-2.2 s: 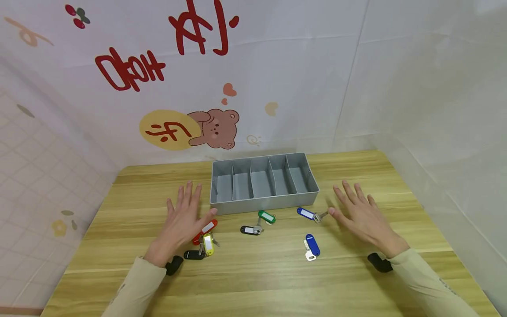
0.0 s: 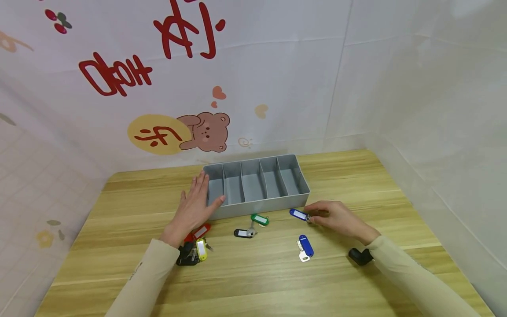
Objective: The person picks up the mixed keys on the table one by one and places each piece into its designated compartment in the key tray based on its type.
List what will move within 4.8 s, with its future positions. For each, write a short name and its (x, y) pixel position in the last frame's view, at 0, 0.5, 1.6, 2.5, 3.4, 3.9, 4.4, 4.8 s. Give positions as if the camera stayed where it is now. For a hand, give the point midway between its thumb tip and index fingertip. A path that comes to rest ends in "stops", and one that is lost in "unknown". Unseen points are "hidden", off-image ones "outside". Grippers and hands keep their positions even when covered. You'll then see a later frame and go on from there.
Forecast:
key with blue tag: (300, 215) (299, 217) (315, 216) (309, 192) (299, 179) (294, 181) (291, 185) (289, 186)
right hand: (309, 217) (309, 221) (318, 210) (313, 186) (301, 170) (295, 174) (291, 179) (289, 180)

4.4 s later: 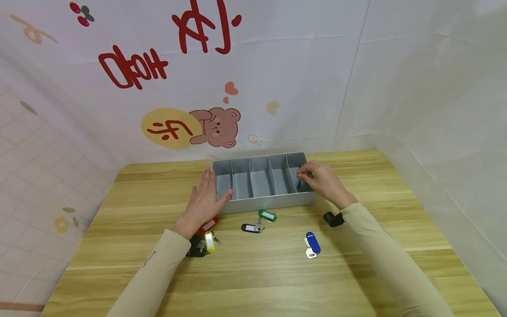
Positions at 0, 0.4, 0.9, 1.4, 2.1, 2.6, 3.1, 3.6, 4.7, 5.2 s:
right hand: (300, 177) (297, 177) (304, 168) (311, 183) (314, 219) (312, 240) (313, 249) (314, 255) (317, 248) (318, 242)

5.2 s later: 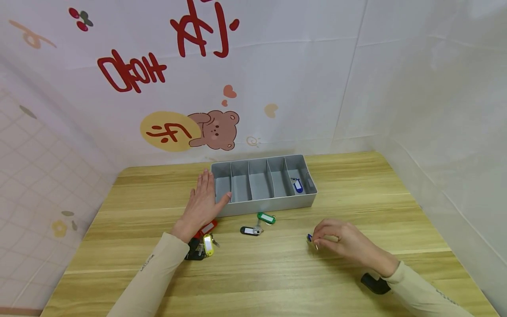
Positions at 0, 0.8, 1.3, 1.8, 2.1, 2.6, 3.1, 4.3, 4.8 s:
key with blue tag: (312, 240) (314, 227) (312, 207) (307, 196) (305, 189) (303, 183) (304, 183) (299, 190) (299, 190)
right hand: (316, 245) (317, 223) (315, 205) (311, 189) (309, 182) (306, 174) (306, 174) (305, 175) (295, 190)

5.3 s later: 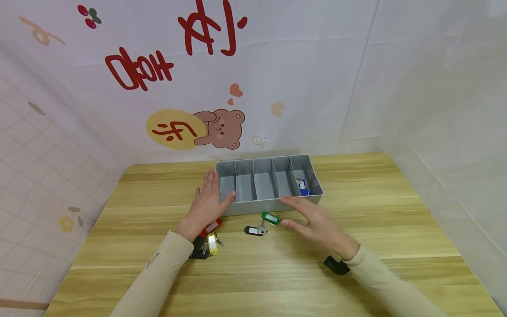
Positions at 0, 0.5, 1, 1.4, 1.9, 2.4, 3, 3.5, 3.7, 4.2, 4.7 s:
key with black tag: (255, 231) (255, 231) (255, 231) (255, 231) (254, 231) (255, 231) (263, 236) (277, 232) (281, 229) (286, 219) (290, 207)
right hand: (282, 213) (269, 225) (262, 228) (262, 231) (263, 235) (265, 234) (271, 230) (281, 227) (284, 224) (291, 214) (296, 200)

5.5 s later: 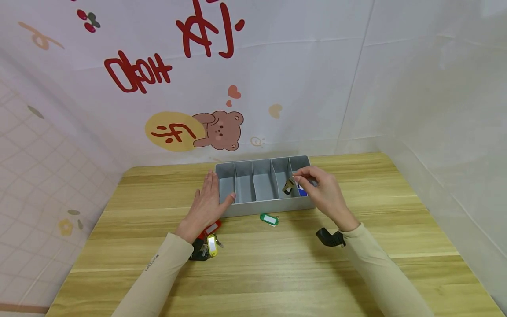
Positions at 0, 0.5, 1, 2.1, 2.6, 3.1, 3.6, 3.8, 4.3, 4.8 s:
right hand: (296, 180) (293, 175) (289, 177) (283, 176) (289, 177) (284, 199) (276, 219) (274, 223) (271, 226) (272, 226)

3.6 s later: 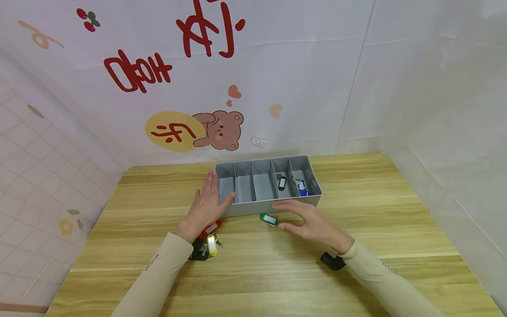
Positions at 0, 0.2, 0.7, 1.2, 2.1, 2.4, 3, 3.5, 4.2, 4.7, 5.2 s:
green key tag: (269, 218) (269, 218) (269, 218) (269, 218) (269, 222) (270, 222) (271, 225) (277, 226) (281, 222) (279, 213) (277, 201)
right hand: (276, 219) (274, 223) (271, 227) (272, 226) (276, 228) (278, 228) (280, 227) (282, 224) (284, 218) (281, 209) (278, 195)

